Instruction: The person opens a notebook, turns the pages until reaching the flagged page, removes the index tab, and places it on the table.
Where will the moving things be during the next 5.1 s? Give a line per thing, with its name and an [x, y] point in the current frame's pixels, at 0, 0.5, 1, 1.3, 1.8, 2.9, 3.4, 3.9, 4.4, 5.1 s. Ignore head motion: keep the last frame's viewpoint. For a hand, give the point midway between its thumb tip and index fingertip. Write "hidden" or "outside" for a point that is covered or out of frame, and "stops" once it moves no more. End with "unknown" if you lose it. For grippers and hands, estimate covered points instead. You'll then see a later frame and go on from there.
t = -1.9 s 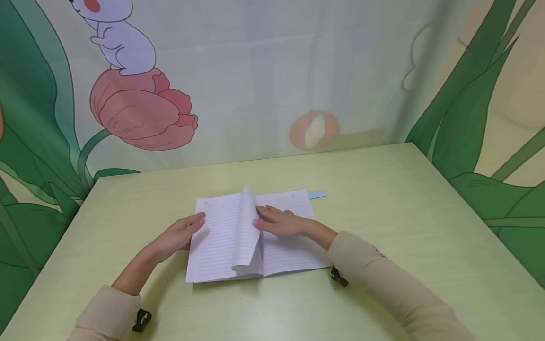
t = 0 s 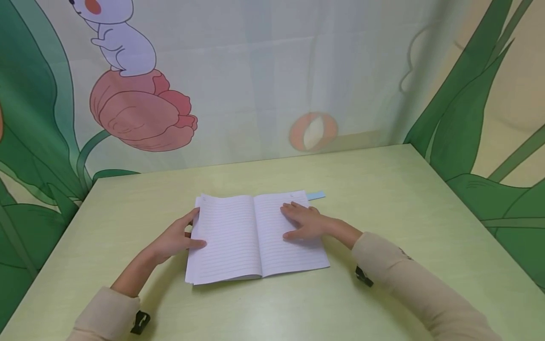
left hand: [209, 221] [209, 220] [209, 220] [210, 220] [210, 220] [208, 220] [205, 209] [209, 219] stops
right hand: [282, 217] [294, 205] [296, 204] [295, 203] [287, 202] [251, 214] [248, 219] [250, 222] unknown

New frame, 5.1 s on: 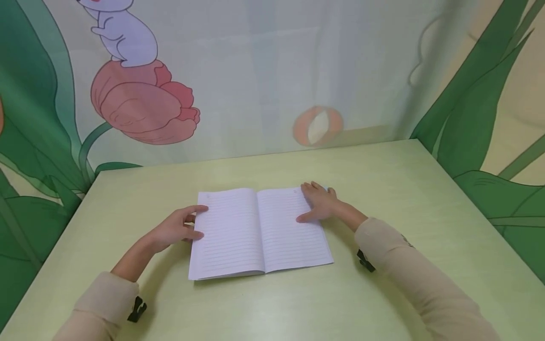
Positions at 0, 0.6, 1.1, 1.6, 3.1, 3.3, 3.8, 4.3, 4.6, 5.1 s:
right hand: [297, 198] [297, 198] [289, 195] [267, 205] [296, 216] [304, 215] unknown

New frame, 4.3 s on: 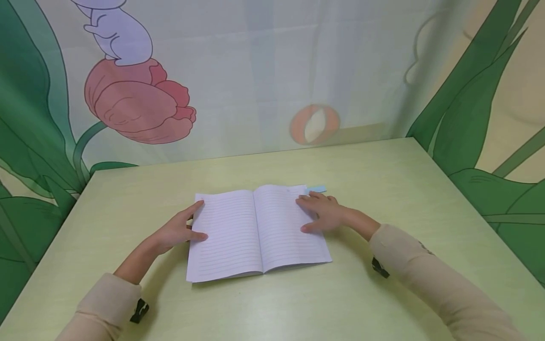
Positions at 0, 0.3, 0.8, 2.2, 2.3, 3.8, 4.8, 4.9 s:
right hand: [297, 210] [296, 192] [293, 192] [274, 188] [270, 191] [261, 219] unknown

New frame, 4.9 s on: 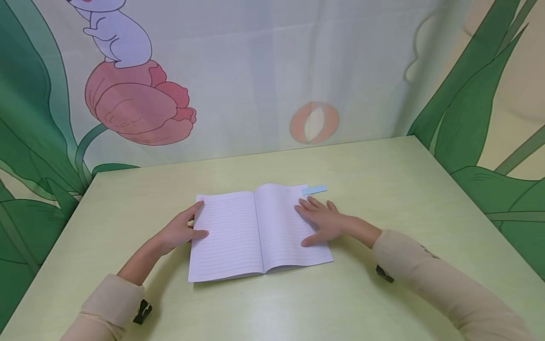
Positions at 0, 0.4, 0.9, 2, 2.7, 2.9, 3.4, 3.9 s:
left hand: [211, 212] [211, 213] [211, 213] [205, 200] [210, 212] [210, 214] [214, 223] [212, 224]

